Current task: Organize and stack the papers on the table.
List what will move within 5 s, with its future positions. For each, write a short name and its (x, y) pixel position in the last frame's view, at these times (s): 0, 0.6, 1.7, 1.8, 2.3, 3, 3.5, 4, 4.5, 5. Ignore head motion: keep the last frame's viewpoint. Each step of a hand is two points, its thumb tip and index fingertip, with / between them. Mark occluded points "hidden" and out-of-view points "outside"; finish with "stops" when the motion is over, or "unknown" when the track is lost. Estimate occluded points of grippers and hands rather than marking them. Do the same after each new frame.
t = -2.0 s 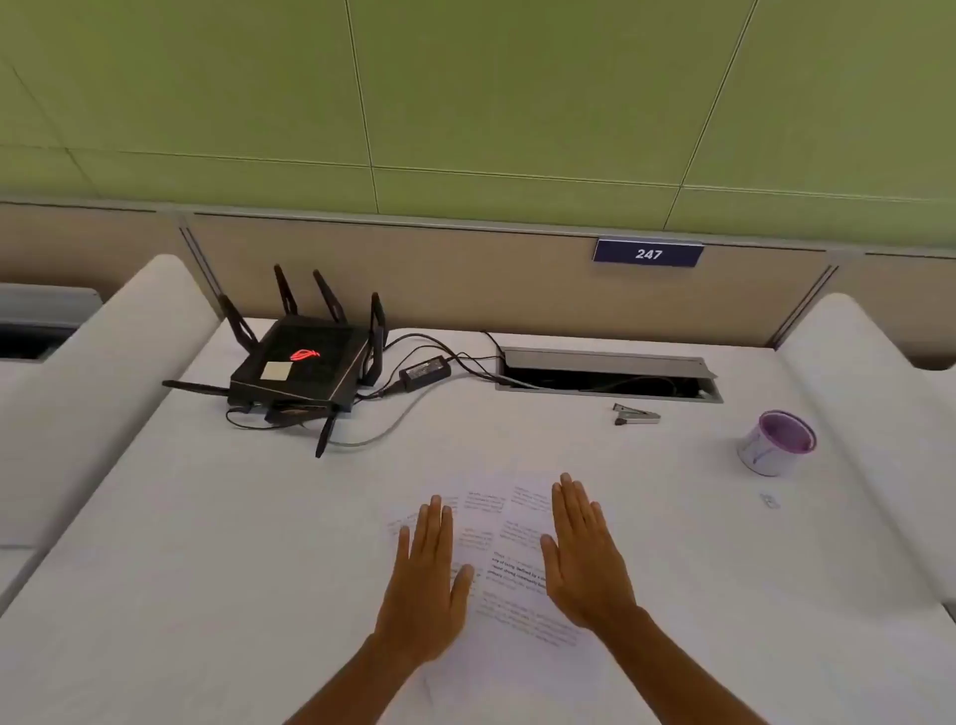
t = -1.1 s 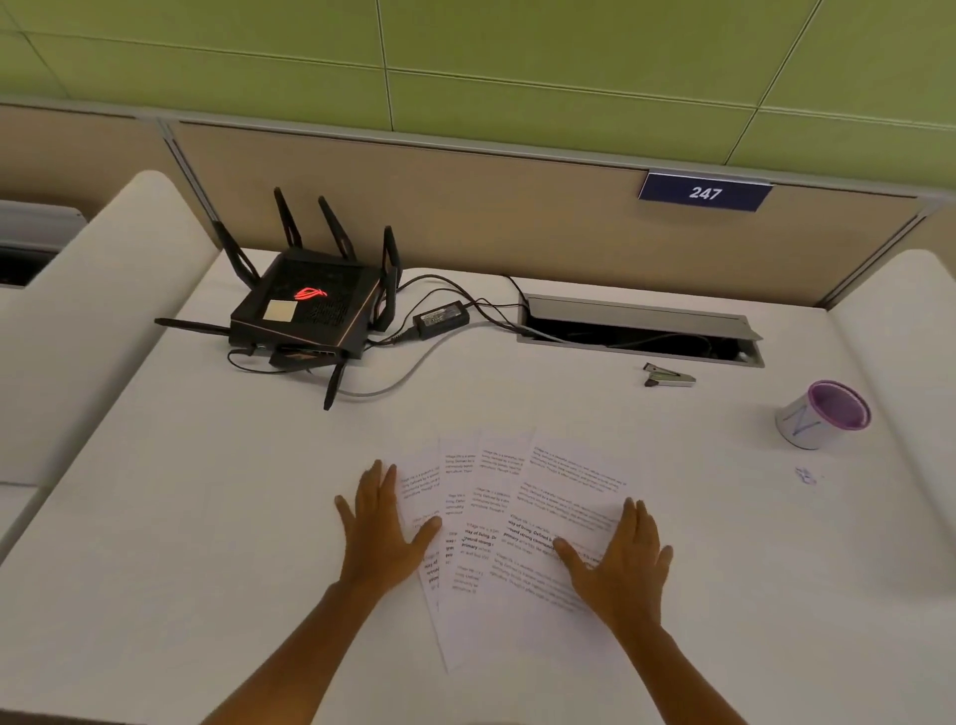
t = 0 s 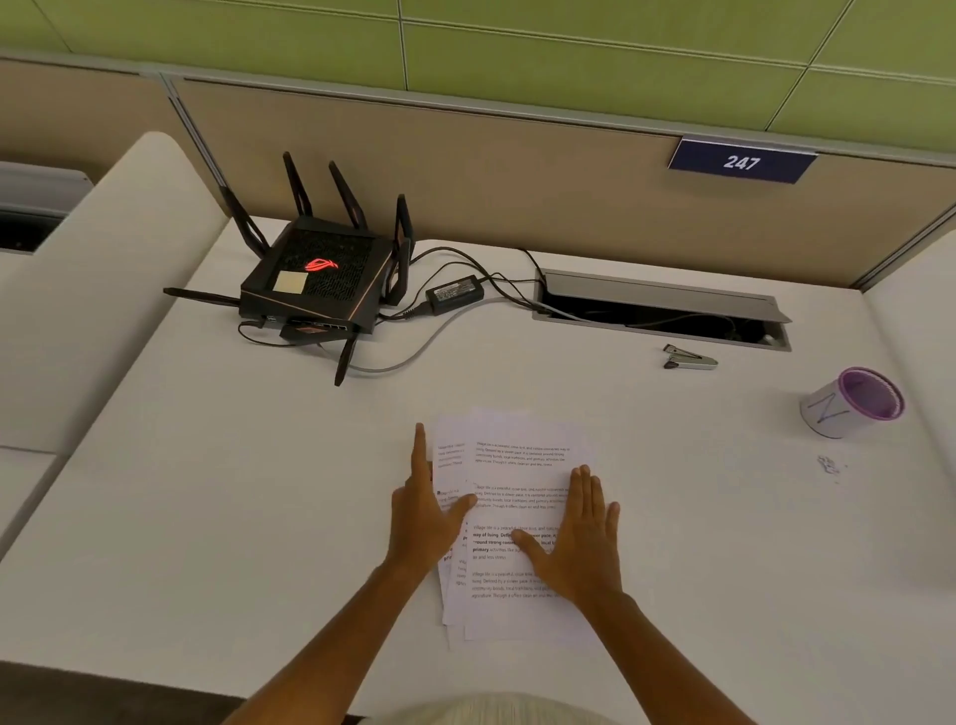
stack of printed white papers: (512, 526) (527, 536) (556, 477) (557, 479) (546, 472) (506, 474) (544, 465) (549, 466) (522, 469) (526, 467)
left hand: (477, 494)/(420, 427) (474, 520)/(448, 465) (509, 476)/(486, 447) (508, 477)/(480, 448) (497, 483)/(489, 472) (467, 484)/(448, 452) (455, 455)/(440, 436) (466, 479)/(455, 467) (440, 481)/(434, 472) (479, 515)/(463, 490)
right hand: (515, 527)/(581, 472) (563, 504)/(592, 475) (585, 483)/(603, 458) (587, 484)/(604, 457) (581, 492)/(587, 471) (575, 509)/(582, 486) (631, 471)/(634, 457) (609, 493)/(617, 474) (612, 498)/(609, 477) (568, 496)/(572, 468)

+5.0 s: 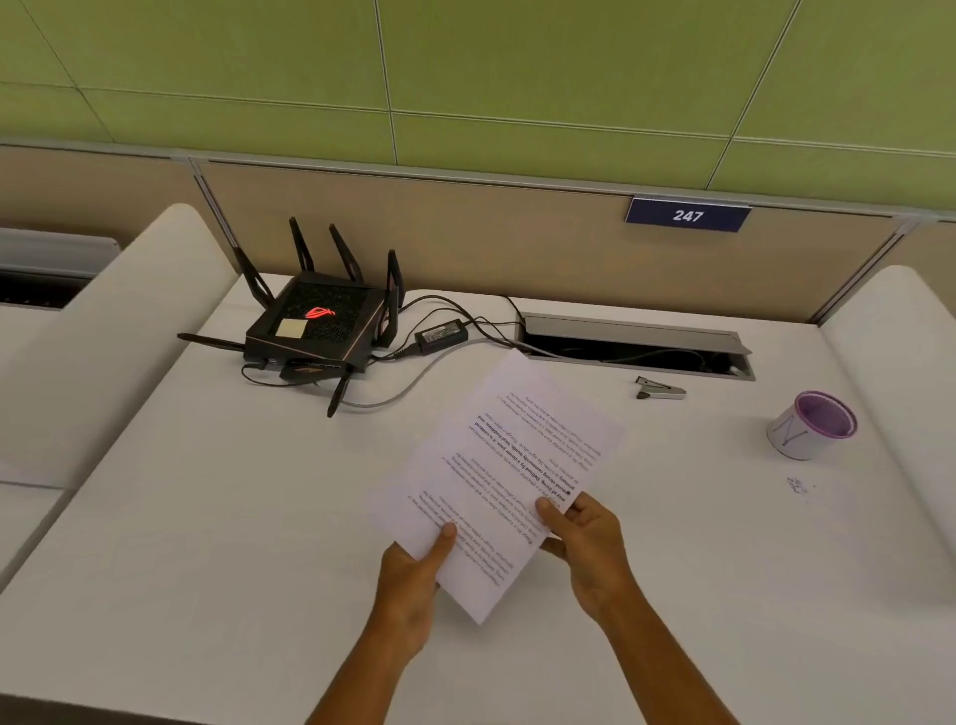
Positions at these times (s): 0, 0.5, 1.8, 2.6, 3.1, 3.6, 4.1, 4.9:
stack of printed white papers: (496, 478) (508, 467) (450, 450) (506, 473) (512, 505) (519, 525) (547, 550) (549, 537)
left hand: (455, 529)/(442, 506) (461, 460)/(456, 436) (436, 484)/(428, 467) (432, 484)/(424, 471) (441, 515)/(431, 504) (432, 520)/(397, 476) (490, 473)/(502, 477) (500, 469)/(509, 472)
right hand: (537, 508)/(542, 483) (561, 474)/(554, 454) (545, 520)/(544, 498) (600, 490)/(595, 475) (592, 519)/(589, 506) (589, 463)/(582, 470) (566, 456)/(561, 457) (571, 431)/(575, 428)

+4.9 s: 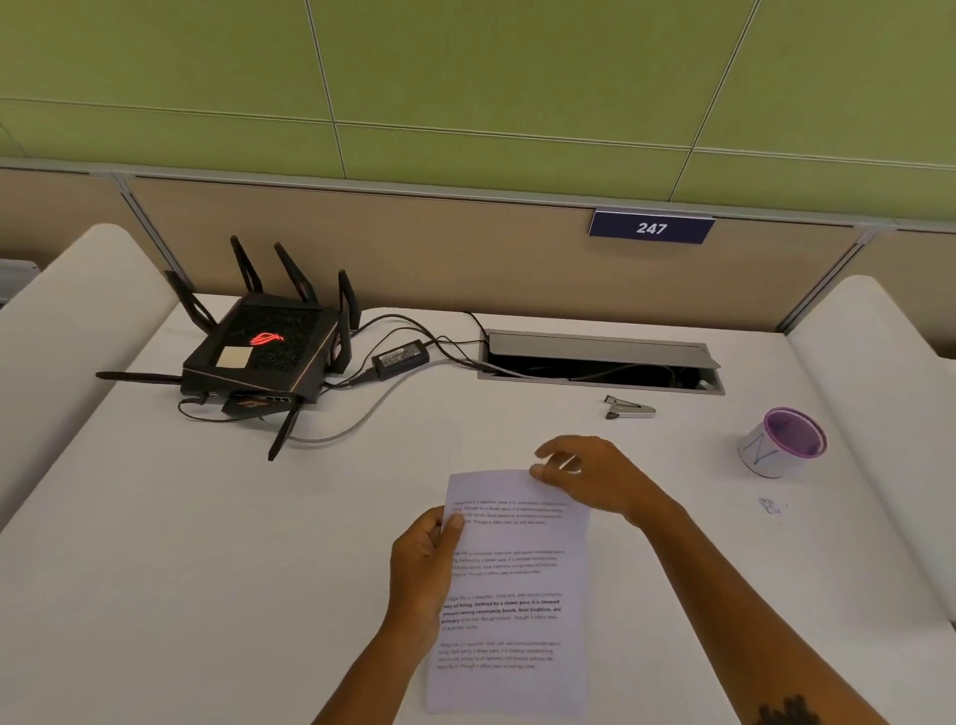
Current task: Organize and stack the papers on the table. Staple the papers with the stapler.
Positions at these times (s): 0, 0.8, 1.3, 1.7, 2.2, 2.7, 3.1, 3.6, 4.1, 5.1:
stack of printed white papers: (511, 590) (511, 548) (513, 549) (518, 567) (503, 608) (495, 634) (485, 649) (497, 640) (495, 644) (488, 643)
small silver stapler: (629, 408) (619, 405) (608, 415) (530, 449) (495, 500) (485, 524) (481, 530) (483, 525) (484, 526) (502, 553)
left hand: (456, 516)/(466, 518) (463, 503)/(473, 503) (465, 505)/(476, 505) (473, 511)/(486, 517) (468, 532)/(474, 541) (466, 546)/(472, 553) (494, 544)/(479, 515) (500, 528)/(496, 528) (500, 531)/(491, 499) (461, 488)/(475, 476)
right hand: (533, 469)/(538, 463) (609, 424)/(613, 395) (593, 428)/(593, 411) (515, 472)/(503, 445) (486, 524)/(472, 489) (485, 541)/(474, 510) (485, 530)/(472, 509) (491, 516)/(478, 508) (490, 533)/(488, 509) (465, 533)/(477, 494)

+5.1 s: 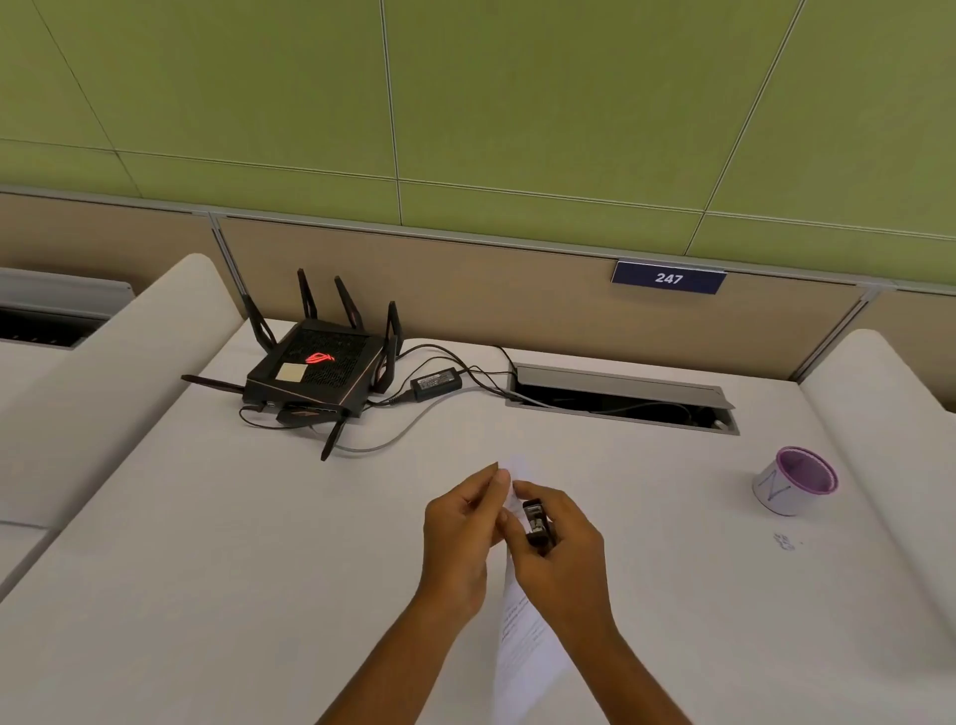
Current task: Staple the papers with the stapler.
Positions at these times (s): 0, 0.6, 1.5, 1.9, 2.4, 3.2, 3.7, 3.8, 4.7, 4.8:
stack of printed white papers: (520, 613) (500, 542) (510, 546) (513, 492) (520, 532) (497, 493) (483, 481) (481, 479) (474, 474) (473, 474)
small silver stapler: (538, 525) (582, 495) (591, 481) (582, 478) (581, 483) (590, 504) (559, 483) (553, 478) (538, 473) (540, 472)
left hand: (501, 478)/(512, 470) (511, 460)/(500, 415) (535, 477)/(474, 404) (569, 594)/(496, 485) (492, 528)/(482, 481) (465, 483)/(450, 446) (446, 477)/(436, 442) (446, 472)/(435, 438) (439, 479)/(426, 448) (440, 478)/(426, 447)
right hand: (502, 517)/(514, 484) (539, 489)/(536, 509) (546, 469)/(537, 478) (540, 463)/(536, 480) (540, 464)/(532, 471) (556, 503)/(560, 502) (531, 483)/(536, 482) (524, 480)/(533, 478) stops

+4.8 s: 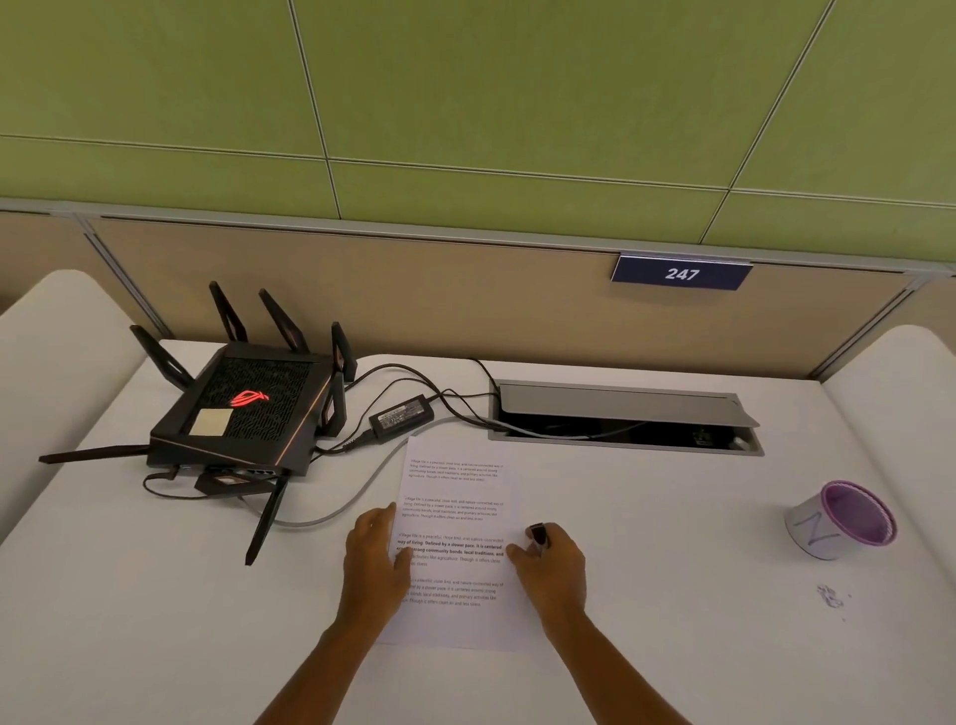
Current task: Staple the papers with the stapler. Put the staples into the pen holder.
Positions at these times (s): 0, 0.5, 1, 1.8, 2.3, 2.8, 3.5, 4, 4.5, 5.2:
small silver stapler: (538, 535) (588, 535) (665, 504) (670, 488) (687, 494) stops
left hand: (412, 550)/(393, 509) (471, 610)/(432, 550) (523, 645)/(481, 580) (556, 651)/(511, 586) (633, 642)/(589, 572) (746, 679)/(699, 597) (774, 667)/(733, 591) stops
right hand: (514, 547)/(526, 540) (580, 548)/(585, 519) (674, 521)/(662, 494) (674, 506)/(672, 465) (734, 581)/(746, 532) (837, 648)/(854, 599) (853, 643)/(871, 595) (828, 649)/(878, 620) (833, 624)/(840, 578) (858, 623)/(823, 602)

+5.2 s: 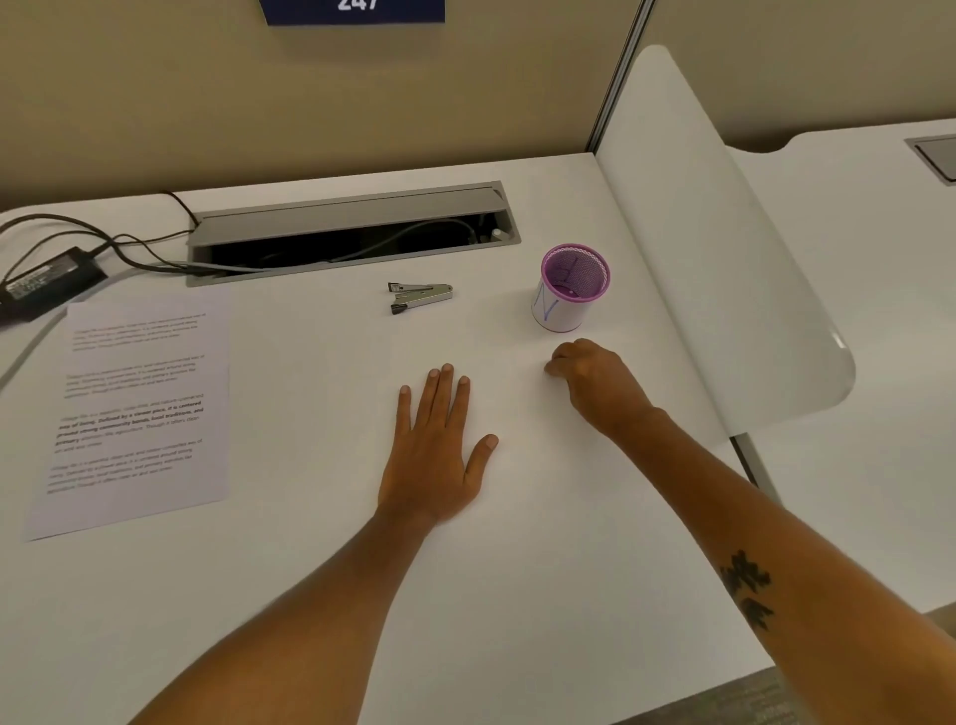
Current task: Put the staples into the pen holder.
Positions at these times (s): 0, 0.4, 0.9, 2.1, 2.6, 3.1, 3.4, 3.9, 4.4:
small pile of loose staples: (553, 368) (554, 362) (617, 326) (555, 361) (555, 361) (548, 356) (544, 359) (544, 361) (579, 283)
right hand: (585, 381)/(558, 371) (577, 380)/(556, 365) (621, 335)/(617, 320) (595, 334)/(603, 331) (528, 392)/(569, 358) (545, 366)/(554, 356) (548, 362)/(553, 359) (556, 366)/(555, 370) (585, 286)/(585, 305)

